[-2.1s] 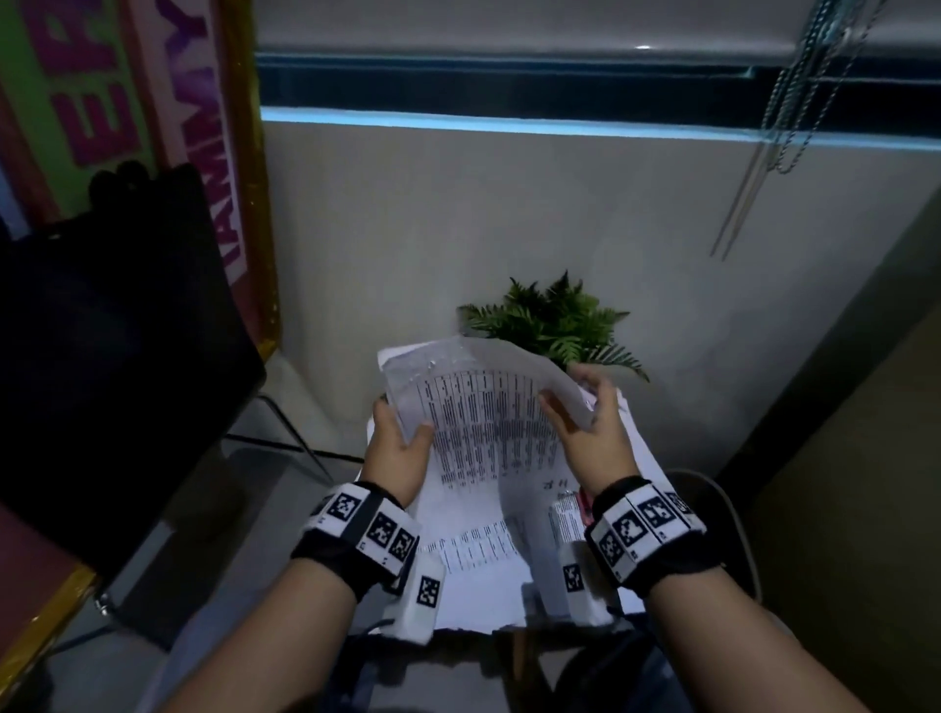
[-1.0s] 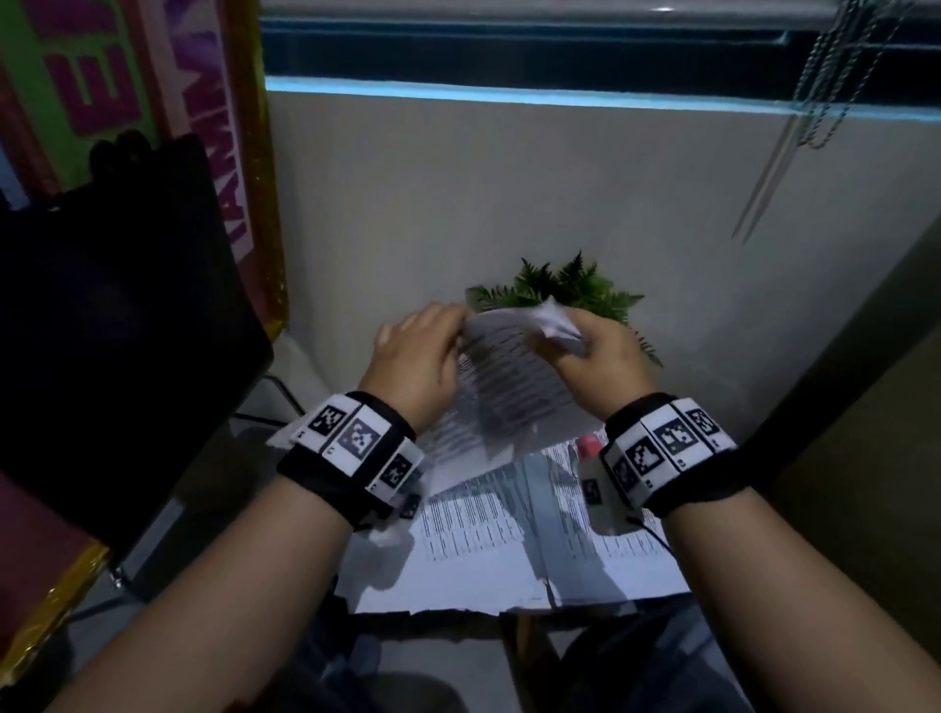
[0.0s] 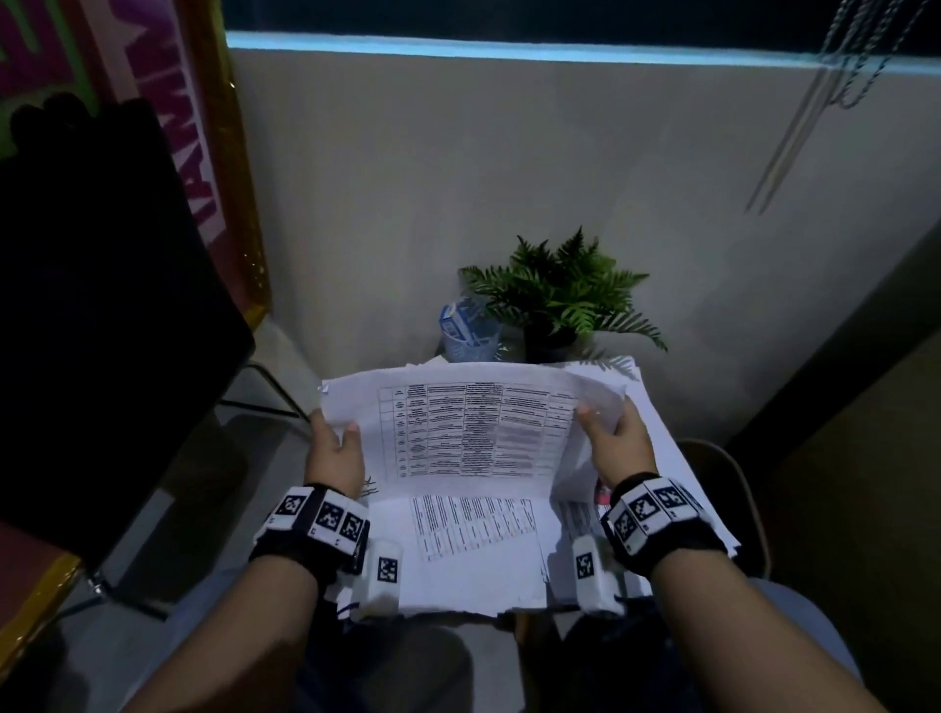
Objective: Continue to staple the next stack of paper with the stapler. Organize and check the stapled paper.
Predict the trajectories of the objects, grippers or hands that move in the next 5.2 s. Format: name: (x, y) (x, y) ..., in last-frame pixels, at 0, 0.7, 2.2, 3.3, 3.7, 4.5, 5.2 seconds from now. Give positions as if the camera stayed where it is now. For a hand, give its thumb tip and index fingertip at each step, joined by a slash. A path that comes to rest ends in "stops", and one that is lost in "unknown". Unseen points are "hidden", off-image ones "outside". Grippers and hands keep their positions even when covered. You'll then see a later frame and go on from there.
red stapler: (603, 497) hidden (595, 400) (629, 490) (660, 454) (576, 479) (540, 461)
set of printed sheets marked HR: (473, 432) (461, 489) (434, 489) (534, 479) (610, 466) stops
set of printed sheets with tables: (465, 529) (465, 529) (465, 529) (465, 529) (465, 529) (445, 472) (411, 439)
left hand: (351, 425)/(333, 405) (484, 391)/(499, 378) (507, 423)/(525, 399) (424, 412)/(415, 421) (410, 457)/(367, 443) (371, 460)/(350, 454) (329, 392)/(335, 376)
right hand: (578, 400)/(604, 392) (541, 432)/(538, 413) (558, 330)/(564, 361) (597, 438)/(598, 465) (638, 428)/(644, 450) (558, 464)/(579, 484) (537, 411)/(522, 446)

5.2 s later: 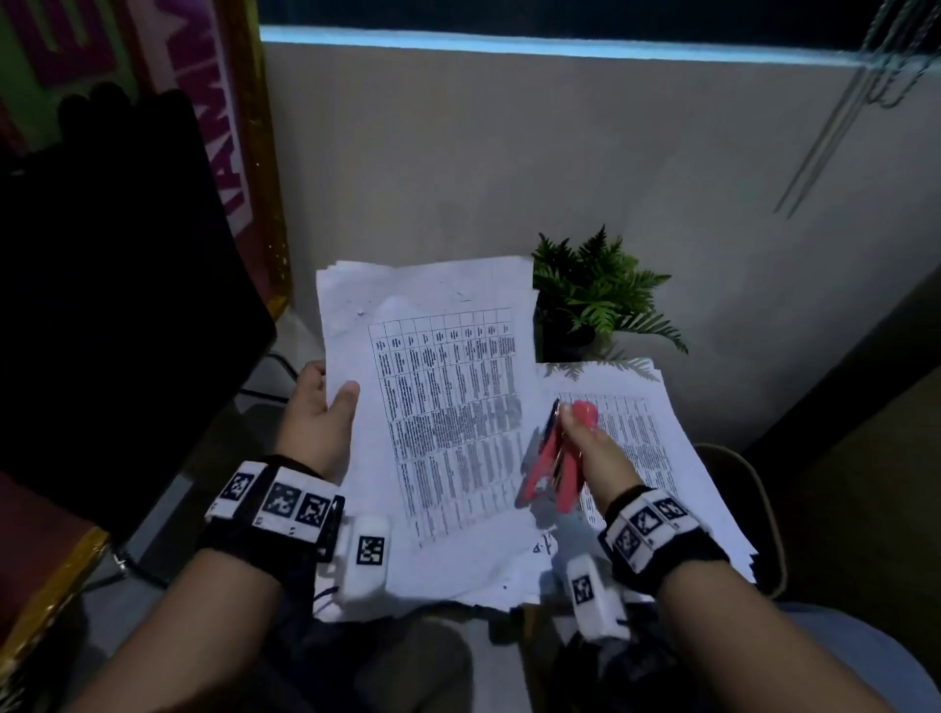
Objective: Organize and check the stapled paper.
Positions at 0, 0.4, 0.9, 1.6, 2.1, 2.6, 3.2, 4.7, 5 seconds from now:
red stapler: (563, 454) (599, 471) (535, 468) (506, 444) (502, 438) (500, 437) (499, 435) (489, 458) (472, 453)
set of printed sheets with tables: (438, 426) (504, 512) (500, 523) (492, 498) (493, 496) (493, 497) (493, 496) (488, 514) (477, 515)
left hand: (351, 381)/(357, 366) (415, 481)/(392, 462) (472, 475)/(473, 441) (488, 480)/(485, 428) (485, 481)/(487, 434) (485, 481)/(486, 434) (487, 478)/(488, 429) (454, 472)/(456, 444) (453, 469)/(457, 448)
right hand: (555, 407)/(540, 443) (578, 417)/(581, 461) (510, 456)/(544, 454) (498, 439)/(516, 428) (494, 434)/(510, 426) (493, 432)/(508, 428) (493, 431)/(506, 424) (483, 460)/(497, 447) (465, 454)/(479, 443)

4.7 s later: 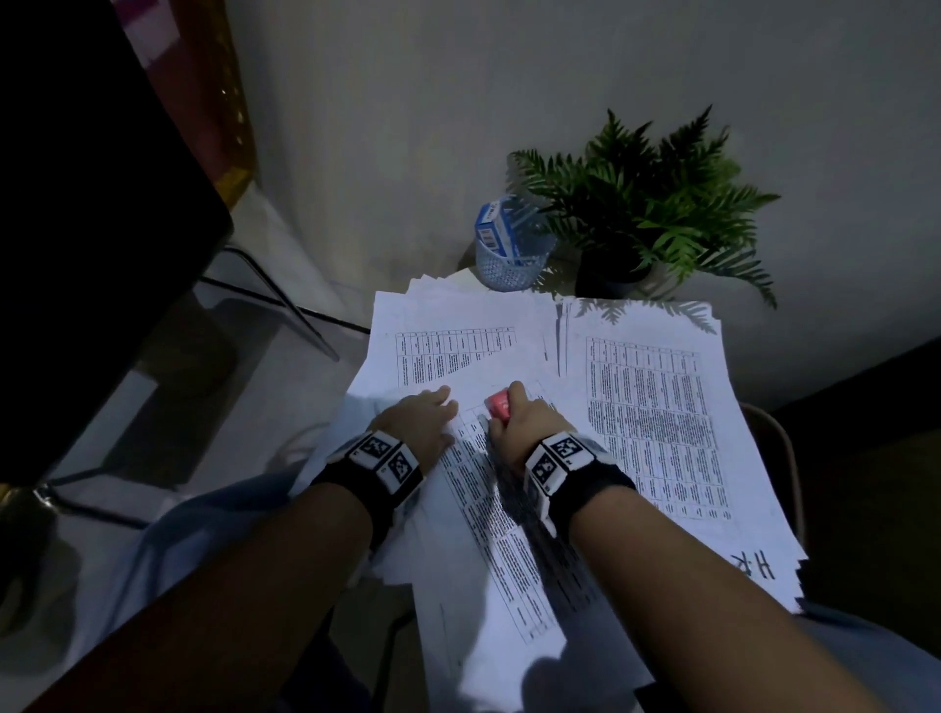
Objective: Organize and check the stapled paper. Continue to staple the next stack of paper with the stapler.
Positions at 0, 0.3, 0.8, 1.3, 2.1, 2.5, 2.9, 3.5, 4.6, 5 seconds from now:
red stapler: (498, 413) (468, 402) (461, 394) (471, 396) (678, 637) hidden hidden hidden hidden hidden
set of printed sheets with tables: (503, 522) (493, 523) (489, 521) (497, 521) (523, 498) (524, 527) (539, 549) (548, 566) (601, 437) (594, 428)
left hand: (455, 430)/(459, 393) (454, 427)/(460, 397) (452, 428)/(458, 399) (455, 429)/(461, 402) (453, 403)/(458, 368) (472, 442)/(495, 429) (540, 403)/(526, 414) (539, 410)/(515, 443) (511, 392)/(525, 400) (532, 424)/(544, 403)
right hand: (492, 417)/(509, 400) (470, 408)/(488, 392) (466, 399)/(483, 386) (469, 396)/(489, 385) (576, 382)/(572, 390) (569, 396)/(558, 401) (566, 417)/(573, 438) (626, 360)/(623, 374) (550, 450)/(552, 455) (563, 434)/(563, 450)

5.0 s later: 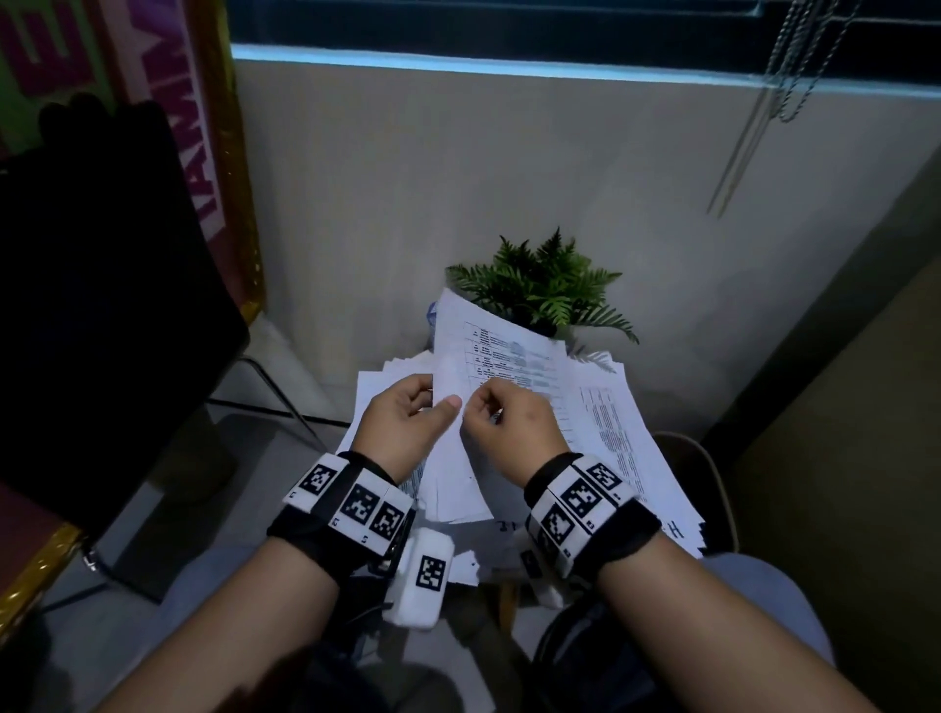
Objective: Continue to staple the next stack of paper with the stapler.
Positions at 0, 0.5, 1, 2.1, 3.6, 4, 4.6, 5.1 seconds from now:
set of printed sheets with tables: (488, 397) (507, 476) (502, 452) (472, 374) (446, 389) (455, 428) (451, 446) (455, 477)
left hand: (452, 399)/(458, 386) (441, 415)/(448, 402) (413, 374)/(413, 365) (382, 318)/(351, 302) (344, 388)/(281, 348) (346, 413)/(338, 400) (344, 402)/(325, 393) (475, 397)/(488, 379)
right hand: (472, 404)/(472, 412) (524, 378)/(526, 382) (727, 372)/(723, 374) (538, 328)/(549, 318) (563, 362)/(572, 352) (565, 392)/(582, 389) (552, 405)/(552, 399) (527, 427)/(529, 417)

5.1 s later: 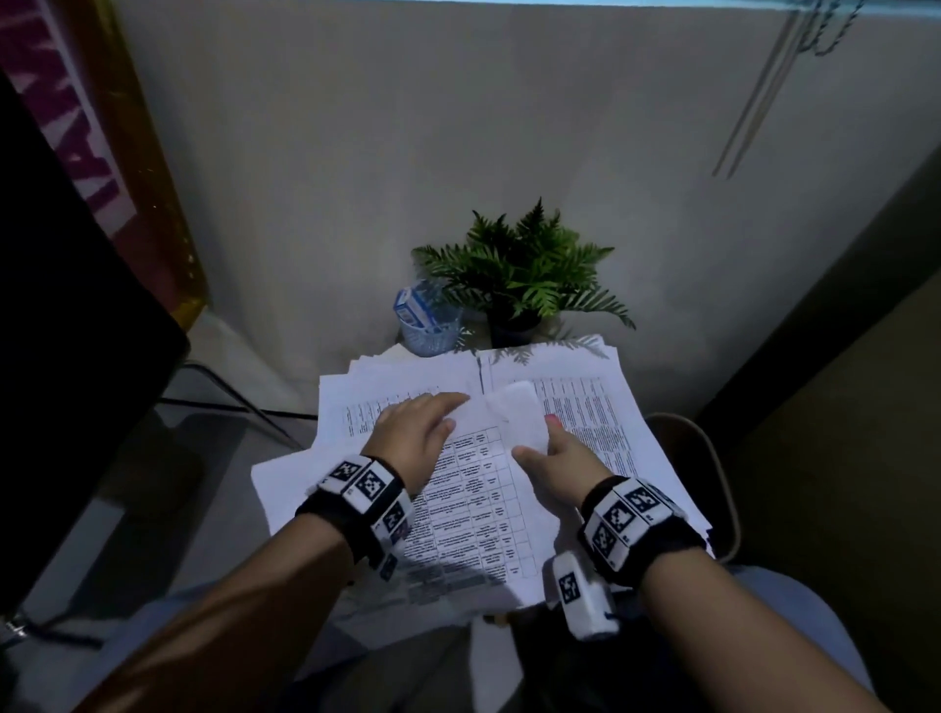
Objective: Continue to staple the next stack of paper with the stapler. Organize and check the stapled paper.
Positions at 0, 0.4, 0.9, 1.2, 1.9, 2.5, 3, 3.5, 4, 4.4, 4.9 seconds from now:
red stapler: (551, 423) (554, 448) (569, 434) (623, 337) (544, 400) (632, 375) (570, 487) (624, 460) (567, 455) (530, 484) (548, 457)
set of printed sheets with tables: (434, 507) (429, 510) (424, 514) (414, 513) (395, 544) (426, 484) (484, 481) (570, 443) stops
set of printed sheets marked HR: (390, 400) (390, 400) (390, 400) (390, 400) (390, 400) (390, 400) (390, 400) (390, 400) (416, 473) (393, 451) (463, 509)
left hand: (452, 413)/(466, 388) (449, 413)/(467, 392) (445, 419)/(461, 403) (455, 425)/(474, 407) (481, 444)/(501, 424) (388, 374)/(383, 371) (372, 400)/(365, 407) (376, 455)/(320, 443) (339, 439)/(320, 433) (299, 408)/(300, 403) (372, 458)/(355, 440)
right hand: (514, 444)/(516, 430) (543, 393)/(547, 405) (556, 430)/(578, 426) (600, 310)/(618, 308) (506, 365)/(538, 362) (639, 322)/(624, 340) (543, 433)/(543, 466) (597, 421)/(609, 453) (542, 423)/(558, 449) (504, 434)/(511, 461) (523, 402)/(532, 443)

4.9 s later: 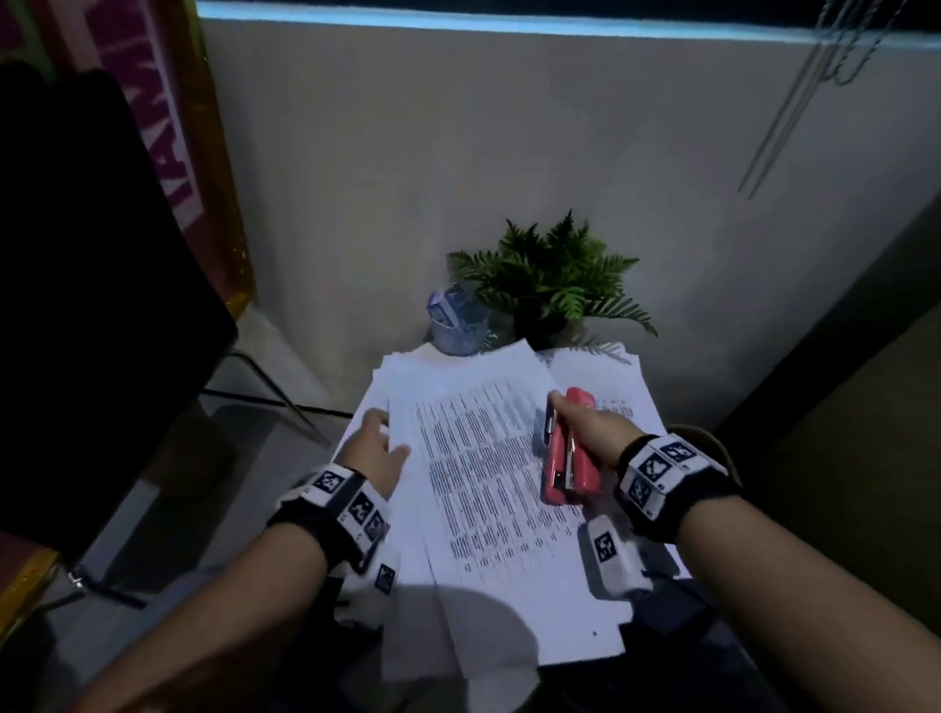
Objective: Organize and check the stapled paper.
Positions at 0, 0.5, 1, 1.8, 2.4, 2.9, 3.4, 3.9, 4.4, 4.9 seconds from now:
red stapler: (570, 447) (523, 453) (506, 422) (503, 418) (506, 421) (480, 431) (459, 426) (462, 426) (482, 434) (594, 443)
set of printed sheets marked HR: (488, 492) (492, 518) (493, 509) (501, 507) (501, 509) (485, 515) (476, 512) (477, 514) (482, 512) (496, 498)
left hand: (404, 441)/(389, 424) (449, 456)/(459, 418) (472, 452)/(480, 414) (476, 443)/(485, 413) (473, 448)/(487, 413) (456, 451)/(451, 418) (450, 453)/(448, 421) (449, 455)/(447, 425) (446, 442)/(439, 435) (432, 427)/(419, 406)
right hand: (548, 394)/(555, 435) (504, 442)/(535, 430) (503, 430)/(519, 422) (500, 421)/(514, 412) (500, 421)/(516, 415) (477, 437)/(494, 427) (462, 437)/(475, 422) (461, 433)/(477, 421) (483, 440)/(498, 434) (582, 418)/(608, 409)

